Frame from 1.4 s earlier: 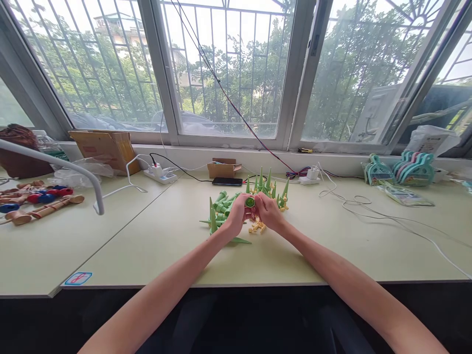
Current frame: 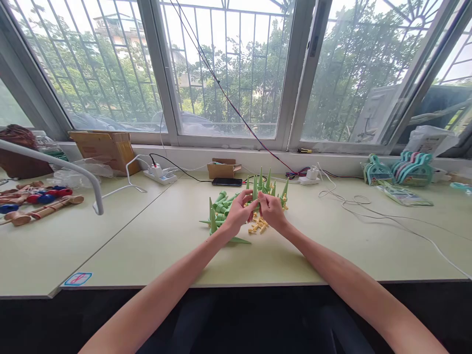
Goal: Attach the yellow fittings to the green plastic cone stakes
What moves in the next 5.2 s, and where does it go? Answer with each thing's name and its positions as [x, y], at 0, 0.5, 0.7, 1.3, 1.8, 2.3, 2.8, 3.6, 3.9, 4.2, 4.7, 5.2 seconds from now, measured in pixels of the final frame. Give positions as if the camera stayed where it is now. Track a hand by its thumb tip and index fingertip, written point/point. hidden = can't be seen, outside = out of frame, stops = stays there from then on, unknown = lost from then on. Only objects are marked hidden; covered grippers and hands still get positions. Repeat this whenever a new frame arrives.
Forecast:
green plastic cone stake: [255, 193] [256, 193] [255, 193] [254, 193] [255, 195] [251, 200] [253, 201] [257, 206] stops
left hand: [261, 200]/[257, 195] [263, 201]/[258, 194] [263, 202]/[259, 194] [261, 201]/[255, 196] [251, 194]/[250, 200] [251, 197]/[250, 204] [254, 196]/[250, 203] [258, 195]/[253, 198] [260, 198]/[254, 196] [260, 200]/[255, 198] stops

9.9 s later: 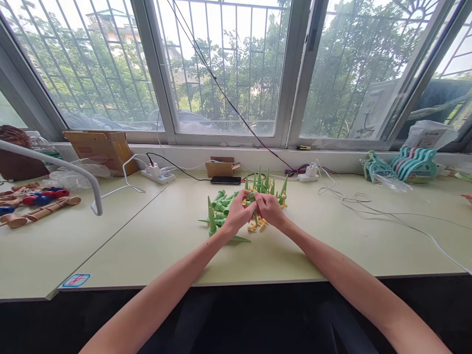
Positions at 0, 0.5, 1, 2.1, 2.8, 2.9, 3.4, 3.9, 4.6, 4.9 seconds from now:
left hand: [259, 202]/[254, 199] [258, 203]/[254, 198] [259, 203]/[255, 198] [259, 203]/[254, 198] [261, 202]/[255, 200] [259, 202]/[255, 201] [258, 203]/[254, 205] [256, 203]/[256, 206] [248, 188]/[247, 196] [252, 192]/[250, 200]

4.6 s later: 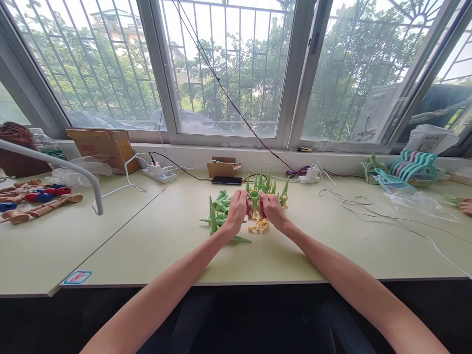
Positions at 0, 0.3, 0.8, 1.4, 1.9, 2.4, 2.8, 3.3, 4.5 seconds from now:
green plastic cone stake: [254, 199] [253, 200] [258, 198] [257, 194] hidden hidden hidden hidden [248, 187]
left hand: [249, 189]/[248, 197] [253, 193]/[251, 201] [258, 195]/[255, 193] [259, 196]/[258, 190] [258, 194]/[257, 202] [257, 194]/[257, 202] [256, 192]/[254, 201] stops
right hand: [258, 189]/[262, 212] [257, 191]/[262, 214] [259, 189]/[265, 211] [258, 189]/[264, 210] [250, 199]/[256, 212] stops

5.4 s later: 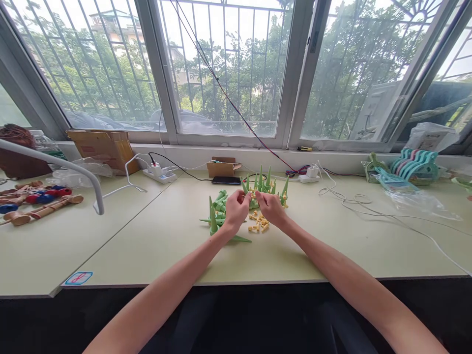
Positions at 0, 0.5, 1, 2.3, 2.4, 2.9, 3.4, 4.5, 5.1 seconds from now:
yellow plastic fitting: [254, 195] [253, 201] [253, 206] stops
left hand: [253, 193]/[249, 201] [251, 196]/[247, 200] [251, 199]/[245, 203] [251, 204]/[247, 204] [252, 204]/[248, 204] stops
right hand: [256, 192]/[262, 207] [256, 206]/[255, 210] [256, 213]/[255, 214] [256, 208]/[258, 213] stops

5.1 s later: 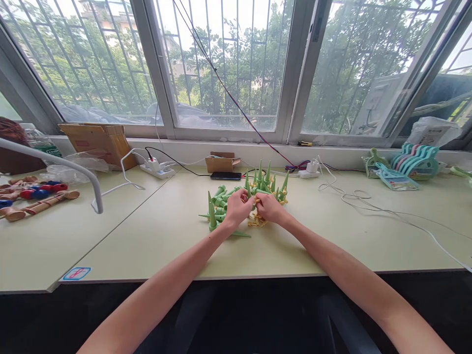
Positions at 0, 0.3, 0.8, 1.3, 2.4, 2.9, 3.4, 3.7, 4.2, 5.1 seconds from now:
green plastic cone stake: [239, 192] [239, 192] [239, 192] [240, 193] [250, 194] stops

